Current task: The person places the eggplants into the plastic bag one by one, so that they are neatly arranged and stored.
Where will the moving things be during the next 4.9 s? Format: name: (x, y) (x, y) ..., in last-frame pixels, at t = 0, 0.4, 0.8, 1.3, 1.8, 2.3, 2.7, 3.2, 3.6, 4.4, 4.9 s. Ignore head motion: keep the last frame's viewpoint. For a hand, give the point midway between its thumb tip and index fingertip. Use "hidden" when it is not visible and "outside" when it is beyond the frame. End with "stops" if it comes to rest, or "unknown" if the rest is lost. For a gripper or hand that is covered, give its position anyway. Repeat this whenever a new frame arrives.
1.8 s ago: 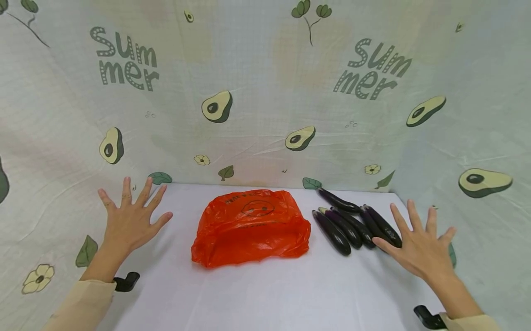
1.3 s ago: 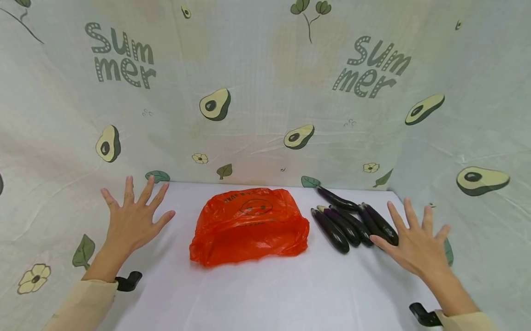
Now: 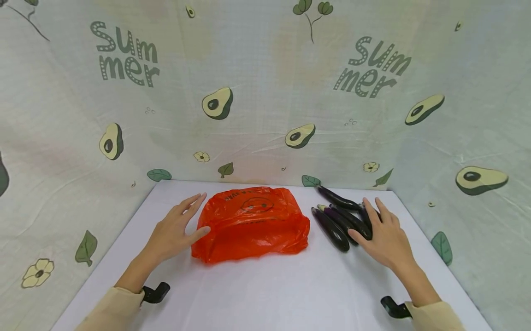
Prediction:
red plastic bag: (251, 224) (251, 224) (251, 224) (252, 224) (253, 223) (255, 221) (255, 220) (256, 218) (257, 215) stops
dark purple eggplant: (332, 230) (332, 230) (332, 230) (332, 230) (330, 228) (330, 229) (330, 229) (333, 226) (336, 226) (313, 237) (304, 228)
left hand: (205, 215) (212, 224) (216, 231) (215, 233) (215, 230) (217, 227) (217, 224) (217, 220) (219, 216) (221, 214) (224, 214)
right hand: (362, 217) (350, 220) (343, 225) (339, 230) (338, 234) (336, 237) (336, 237) (342, 235) (347, 237) (323, 246) (308, 235)

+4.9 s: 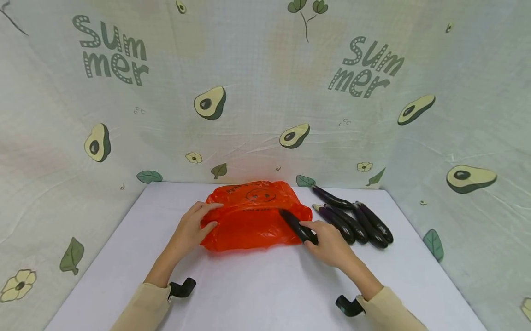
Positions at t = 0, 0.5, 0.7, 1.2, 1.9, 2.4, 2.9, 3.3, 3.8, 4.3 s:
dark purple eggplant: (300, 229) (291, 218) (288, 216) stops
right hand: (304, 236) (296, 226) (294, 225) (295, 227) (296, 226) (297, 224) (298, 222) (299, 222) (307, 219) (343, 218)

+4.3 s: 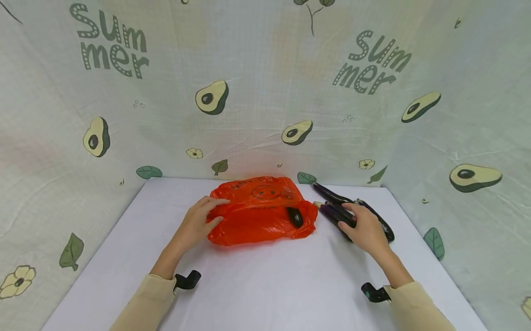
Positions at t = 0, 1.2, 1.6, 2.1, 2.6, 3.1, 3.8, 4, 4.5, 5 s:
dark purple eggplant: (338, 218) (336, 219) (337, 221) (337, 221) (344, 224) (328, 232) (298, 220) (295, 218) (289, 215) (284, 214)
right hand: (345, 216) (348, 227) (346, 231) (346, 233) (355, 237) (340, 246) (307, 233) (302, 229) (293, 223) (290, 224)

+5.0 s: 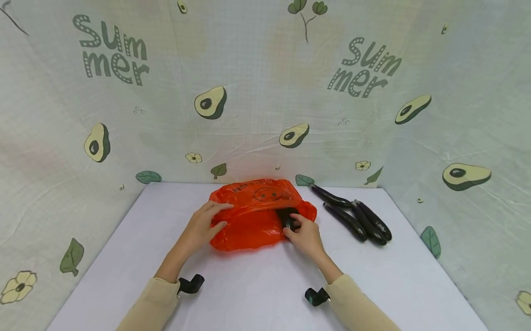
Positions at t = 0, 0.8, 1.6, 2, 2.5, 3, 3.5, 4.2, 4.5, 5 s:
right hand: (289, 225) (287, 229) (287, 224) (287, 223) (287, 222) (298, 222) (341, 214) (360, 222) (357, 225) (356, 229)

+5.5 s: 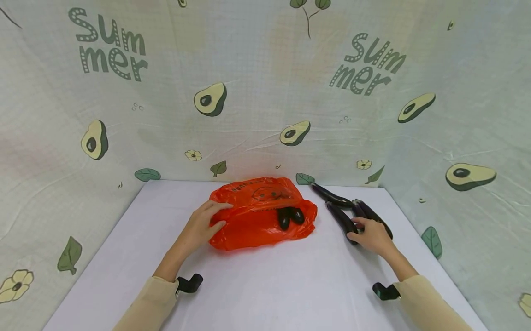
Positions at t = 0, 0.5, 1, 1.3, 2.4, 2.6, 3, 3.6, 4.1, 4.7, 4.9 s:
dark purple eggplant: (345, 222) (345, 222) (346, 222) (347, 224) (334, 229) (328, 230) (309, 227) (287, 220) (278, 217) (272, 216) (271, 216)
right hand: (355, 230) (355, 231) (356, 232) (358, 234) (347, 242) (341, 243) (320, 240) (294, 229) (283, 225) (277, 226) (276, 226)

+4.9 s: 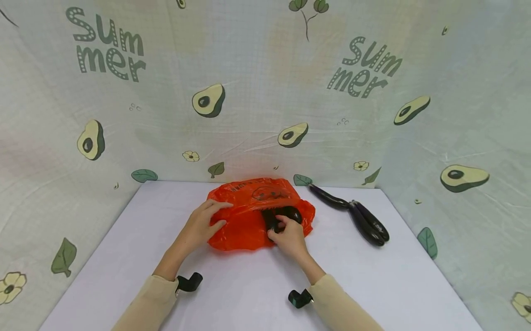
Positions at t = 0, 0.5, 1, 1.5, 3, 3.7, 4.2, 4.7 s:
right hand: (274, 227) (271, 230) (271, 228) (272, 224) (357, 220) (378, 237) (380, 241) (379, 242)

